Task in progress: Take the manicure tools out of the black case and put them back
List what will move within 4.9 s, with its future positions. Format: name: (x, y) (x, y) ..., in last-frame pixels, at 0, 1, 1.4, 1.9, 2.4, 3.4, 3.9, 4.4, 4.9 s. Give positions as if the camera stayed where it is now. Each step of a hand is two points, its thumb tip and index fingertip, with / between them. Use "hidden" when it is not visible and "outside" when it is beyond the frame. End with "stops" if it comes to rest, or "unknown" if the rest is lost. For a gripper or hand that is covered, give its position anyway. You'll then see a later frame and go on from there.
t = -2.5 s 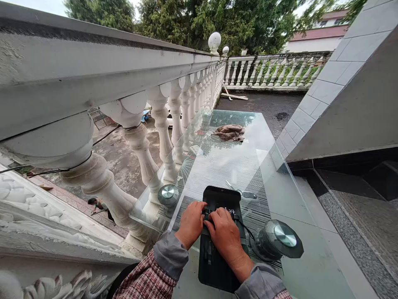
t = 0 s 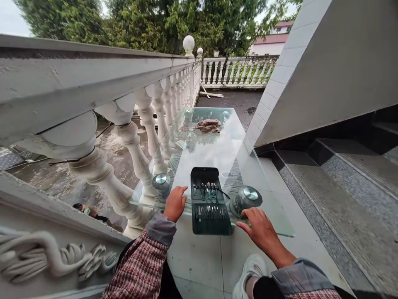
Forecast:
left hand: (184, 198)/(188, 189) (185, 211)/(189, 202) (187, 210)/(192, 201) (187, 211)/(192, 203) (187, 212)/(192, 204) (194, 208)/(197, 203) (194, 210)/(198, 203) (187, 215)/(191, 207) (183, 222)/(190, 215)
right hand: (238, 221)/(242, 217) (199, 209)/(199, 215) (196, 203)/(199, 210) (199, 201)/(198, 206) (198, 201)/(196, 204) (204, 203)/(201, 196) (212, 205)/(208, 198) (224, 278)/(217, 264) (236, 280)/(226, 267)

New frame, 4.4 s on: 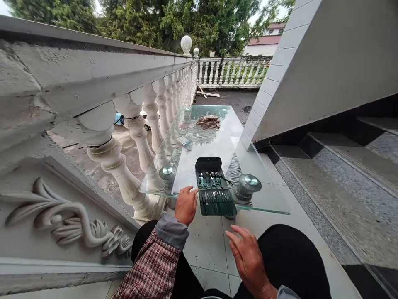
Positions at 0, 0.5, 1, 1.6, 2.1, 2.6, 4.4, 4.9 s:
left hand: (195, 197)/(198, 191) (193, 204)/(198, 198) (203, 206)/(206, 199) (213, 177)/(217, 169) (201, 179)/(204, 172) (204, 183)/(208, 176) (211, 203)/(215, 190) (217, 225)/(223, 194)
right hand: (233, 244)/(227, 233) (247, 236)/(237, 226) (243, 172)/(238, 169) (245, 170)/(241, 167) (231, 179)/(231, 179) (229, 178)/(228, 180) (322, 215)/(294, 208) (245, 213)/(239, 203)

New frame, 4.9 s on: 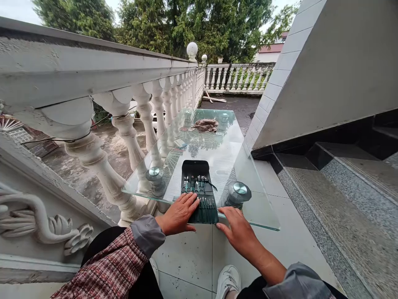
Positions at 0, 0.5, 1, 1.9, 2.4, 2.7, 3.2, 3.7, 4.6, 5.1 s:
slim green manicure tool: hidden hidden hidden hidden hidden hidden hidden hidden (202, 196) (203, 181)
left hand: (193, 234)/(202, 201) (204, 241)/(210, 238) (209, 246)/(217, 240) (205, 237)/(215, 231) (201, 231)/(211, 226) (200, 230)/(210, 226) (201, 226)/(210, 221) stops
right hand: (221, 223)/(217, 212) (217, 222)/(216, 217) (218, 210)/(213, 204) (206, 193)/(206, 197) (202, 194)/(204, 196) (202, 194)/(204, 196) (203, 189)/(205, 192) (201, 192)/(203, 193) (202, 192)/(203, 190) (204, 174)/(207, 176)

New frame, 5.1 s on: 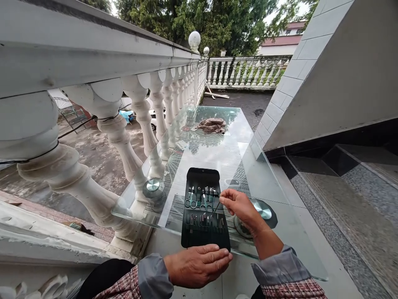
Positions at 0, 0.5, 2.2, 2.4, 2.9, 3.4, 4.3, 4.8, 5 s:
slim green manicure tool: (217, 207) (240, 209) (241, 210) hidden hidden hidden hidden hidden hidden
slim green manicure tool: hidden hidden hidden hidden (219, 228) (218, 219) hidden hidden hidden
right hand: (219, 198)/(222, 199) (239, 202)/(237, 200) (241, 203)/(240, 202) (240, 202)/(239, 200) (220, 220)/(221, 222) (218, 214)/(217, 213) (235, 200)/(234, 200) (202, 214)/(201, 214) (200, 216)/(201, 217)

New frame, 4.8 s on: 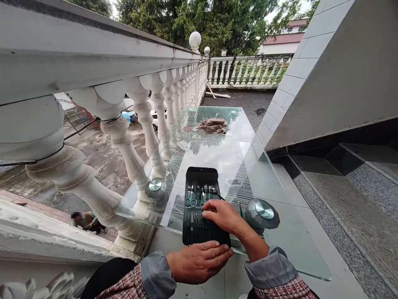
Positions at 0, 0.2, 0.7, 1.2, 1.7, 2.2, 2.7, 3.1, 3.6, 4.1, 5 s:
slim green manicure tool: hidden (207, 224) (211, 202) (244, 216) hidden hidden hidden hidden hidden hidden hidden
slim green manicure tool: hidden hidden hidden hidden (200, 222) (199, 218) (243, 212) hidden hidden hidden hidden
slim green manicure tool: hidden hidden hidden hidden hidden hidden (196, 228) (196, 228) (196, 227) (207, 197) hidden
right hand: (203, 213)/(203, 213) (202, 215)/(203, 216) (213, 191)/(217, 194) (242, 203)/(247, 207) (205, 212)/(204, 213) (198, 210)/(197, 208) (240, 199)/(241, 198) (229, 200)/(227, 202) (194, 214)/(191, 213) (208, 187)/(209, 186) (200, 208)/(197, 210)

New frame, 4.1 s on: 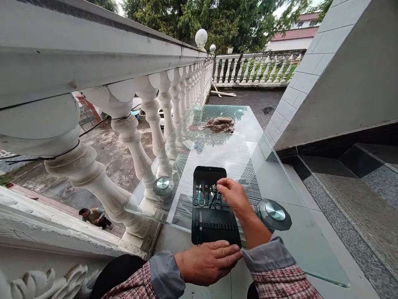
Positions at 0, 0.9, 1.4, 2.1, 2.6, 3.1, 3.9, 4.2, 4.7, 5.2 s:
slim steel manicure tool: (201, 224) (201, 224) (201, 226) (236, 195) hidden hidden hidden hidden hidden hidden
flat dark nail file: (197, 227) (197, 227) (197, 227) (197, 227) (197, 227) (201, 227) (201, 211) (246, 202) hidden hidden
left hand: (230, 272)/(241, 262) (229, 270)/(242, 259) (227, 271)/(235, 269) (230, 272)/(241, 259) (230, 270)/(242, 259) (229, 272)/(237, 266) (230, 274)/(238, 270) (234, 276)/(243, 263) (241, 275)/(251, 264) (227, 252)/(233, 238)
right hand: (217, 185)/(218, 185) (210, 206)/(207, 208) (195, 212)/(194, 214) (234, 187)/(236, 188) (230, 198)/(229, 199) (200, 210)/(195, 207) (199, 196)/(200, 193) (247, 184)/(249, 183) (256, 204)/(253, 202) (236, 201)/(232, 197)

